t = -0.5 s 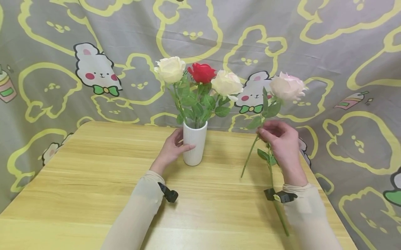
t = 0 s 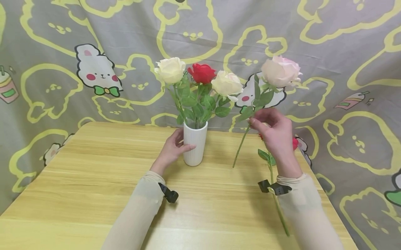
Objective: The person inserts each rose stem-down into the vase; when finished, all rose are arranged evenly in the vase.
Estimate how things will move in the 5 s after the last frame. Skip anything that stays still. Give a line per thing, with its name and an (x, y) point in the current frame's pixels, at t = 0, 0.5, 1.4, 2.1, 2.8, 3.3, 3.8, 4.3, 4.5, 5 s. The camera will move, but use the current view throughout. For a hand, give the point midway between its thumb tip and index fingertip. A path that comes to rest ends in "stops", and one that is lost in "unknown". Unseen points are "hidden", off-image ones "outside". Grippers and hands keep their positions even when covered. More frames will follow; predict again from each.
pale pink rose: (281, 73) (287, 54) (354, 25) (301, 56) (254, 65) (242, 72) stops
right hand: (254, 117) (250, 106) (261, 78) (244, 90) (222, 100) (213, 111) (222, 117) (239, 123) (247, 128) (267, 140)

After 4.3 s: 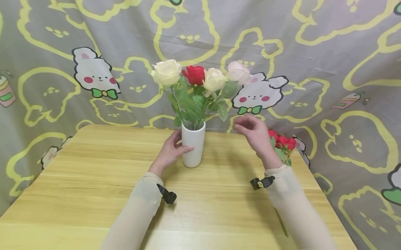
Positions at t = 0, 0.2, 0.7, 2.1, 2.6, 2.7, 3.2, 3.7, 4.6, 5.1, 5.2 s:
long-stemmed red rose: (272, 135) (272, 135) (272, 135) (265, 135) (267, 123) (268, 121) (267, 109) (277, 90) (291, 73) (298, 69) (298, 68)
right hand: (236, 124) (244, 128) (264, 140) (273, 165) (273, 157) (274, 155) (276, 147) (278, 135) (274, 128) (271, 126) (270, 126)

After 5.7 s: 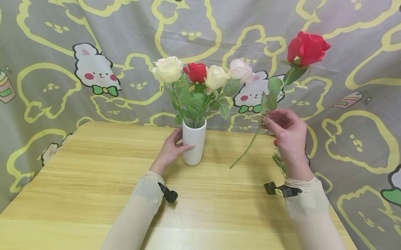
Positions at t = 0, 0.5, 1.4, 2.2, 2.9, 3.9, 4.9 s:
long-stemmed red rose: (308, 49) (323, 28) (373, 3) (358, 8) (305, 28) (278, 57) (260, 70)
right hand: (267, 117) (265, 102) (277, 64) (261, 68) (241, 86) (226, 101) (219, 110)

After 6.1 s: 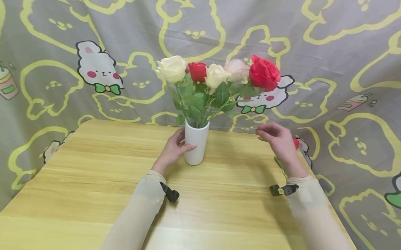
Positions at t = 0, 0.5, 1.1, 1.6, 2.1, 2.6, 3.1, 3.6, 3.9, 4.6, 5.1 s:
open-petaled red rose: (296, 144) (296, 144) (296, 144) (285, 144) (291, 140) (288, 125) (287, 117) (294, 110) (302, 103) (332, 82) (336, 59)
right hand: (259, 130) (289, 144) (292, 164) (290, 172) (295, 168) (290, 157) (288, 151) (281, 146) (279, 143) (277, 131) (266, 114)

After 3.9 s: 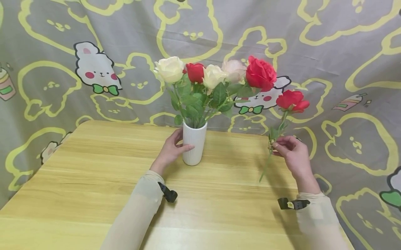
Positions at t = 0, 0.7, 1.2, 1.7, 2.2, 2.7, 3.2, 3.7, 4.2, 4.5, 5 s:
open-petaled red rose: (293, 101) (321, 81) (327, 60) (314, 42) (275, 40) (239, 51) (227, 64) (229, 80) (225, 85) (218, 91) (220, 96)
right hand: (276, 143) (274, 131) (262, 114) (245, 97) (224, 93) (211, 103) (204, 110) (202, 114) (200, 117) (203, 117) (202, 121)

